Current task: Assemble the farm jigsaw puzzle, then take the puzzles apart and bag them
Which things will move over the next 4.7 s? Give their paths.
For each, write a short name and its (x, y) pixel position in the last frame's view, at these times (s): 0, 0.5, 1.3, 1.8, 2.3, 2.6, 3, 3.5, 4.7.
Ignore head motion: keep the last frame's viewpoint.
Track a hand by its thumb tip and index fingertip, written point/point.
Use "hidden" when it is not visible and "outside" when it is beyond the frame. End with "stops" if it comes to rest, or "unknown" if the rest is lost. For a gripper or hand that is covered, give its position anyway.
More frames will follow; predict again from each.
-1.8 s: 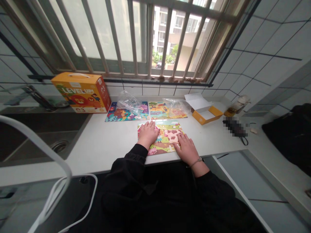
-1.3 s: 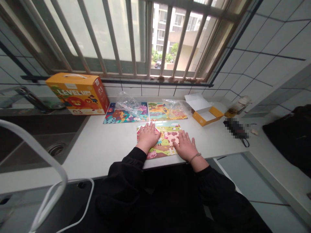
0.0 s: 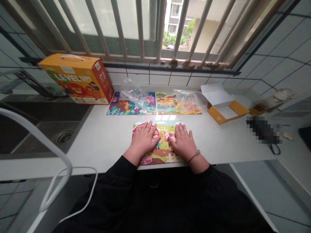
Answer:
farm jigsaw puzzle: (162, 144) (162, 144) (162, 144) (162, 144) (162, 144) (162, 138) (163, 138) (165, 138) (165, 135)
left hand: (159, 137)/(156, 125) (151, 137)/(148, 125) (144, 144)/(139, 132) (144, 143)/(140, 134) (127, 133)/(130, 137) (133, 129)/(134, 132) (135, 129)/(134, 132) (140, 128)/(139, 133) (143, 127)/(149, 127)
right hand: (170, 137)/(177, 126) (178, 138)/(182, 127) (184, 138)/(185, 129) (185, 138)/(187, 127) (193, 129)/(191, 132) (191, 126)/(190, 129) (189, 126)/(188, 130) (190, 125)/(189, 128) (185, 125)/(183, 126)

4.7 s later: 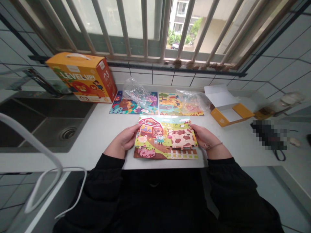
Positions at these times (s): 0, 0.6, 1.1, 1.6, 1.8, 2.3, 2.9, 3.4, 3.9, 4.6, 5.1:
farm jigsaw puzzle: (165, 136) (163, 135) (164, 128) (166, 102) (169, 103) (167, 139) (161, 137) stops
left hand: (144, 126)/(150, 127) (144, 125)/(152, 127) (147, 124)/(152, 123) (147, 107)/(147, 101) (148, 115)/(148, 107) (137, 146)/(149, 139) (140, 135)/(147, 128) (149, 121)/(154, 119) (152, 119)/(152, 118) (155, 117)/(153, 121) (153, 111)/(150, 116)
right hand: (187, 126)/(184, 127) (183, 126)/(176, 127) (185, 120)/(180, 120) (189, 101)/(188, 98) (193, 109)/(193, 103) (193, 142)/(186, 138) (196, 132)/(190, 130) (156, 115)/(154, 114) (168, 110)/(165, 109) (166, 110)/(164, 113) (157, 116)/(156, 116)

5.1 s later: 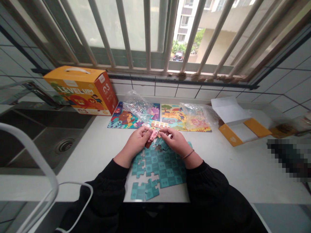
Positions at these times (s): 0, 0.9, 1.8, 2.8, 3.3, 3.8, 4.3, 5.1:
bunch of loose puzzle pieces: (153, 135) (160, 132) (156, 134) (156, 136) (151, 133) (152, 134) (146, 133) (145, 130)
left hand: (155, 130)/(152, 134) (155, 130)/(154, 129) (154, 131)/(152, 134) (159, 138)/(157, 138) (153, 133)/(149, 129) (156, 134)/(154, 131) (147, 130)/(144, 126) (143, 127)/(142, 126)
right hand: (160, 134)/(159, 133) (170, 126)/(169, 131) (163, 136)/(165, 135) (164, 133)/(163, 132) (171, 132)/(172, 125) (157, 140)/(156, 138) (164, 133)/(164, 127) (166, 128)/(171, 127)

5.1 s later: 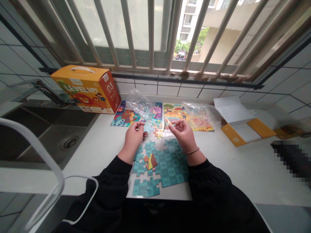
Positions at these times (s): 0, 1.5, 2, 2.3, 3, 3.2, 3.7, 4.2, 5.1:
bunch of loose puzzle pieces: (147, 129) (148, 130) (151, 133) (148, 131) (151, 134) (147, 129) (149, 130) (149, 131) (160, 134)
left hand: (145, 125)/(144, 125) (149, 129)/(147, 126) (155, 130)/(153, 129) (150, 130)/(147, 126) (153, 132)/(151, 128) (147, 126)/(144, 124) (148, 127)/(145, 124) (149, 127)/(146, 123) (158, 133)/(161, 128)
right hand: (168, 127)/(173, 126) (165, 134)/(165, 130) (157, 140)/(157, 137) (160, 140)/(159, 133) (156, 143)/(156, 139) (154, 166)/(150, 153) (153, 166)/(145, 160) (152, 159)/(149, 153) (156, 137)/(158, 131)

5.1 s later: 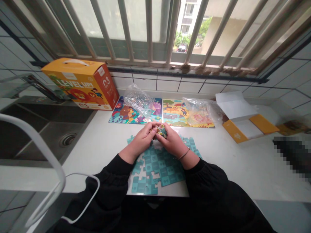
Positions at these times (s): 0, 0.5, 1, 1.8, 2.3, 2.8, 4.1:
bunch of loose puzzle pieces: (160, 131) (159, 134) (161, 131) (169, 125) (167, 126) (167, 126) (158, 131)
small teal-backed puzzle section: (133, 141) (133, 141) (134, 148) (151, 127) (150, 127) (151, 128) hidden
left hand: (158, 129)/(161, 125) (140, 127)/(136, 125) (136, 147)/(130, 140) (149, 123)/(141, 124) (152, 125)/(147, 125) (151, 128)/(152, 125) (154, 138)/(159, 128)
right hand: (156, 134)/(158, 127) (157, 135)/(158, 133) (158, 133)/(158, 130) (167, 124)/(165, 119) (164, 126)/(162, 122) (164, 126)/(162, 123) (160, 135)/(157, 128)

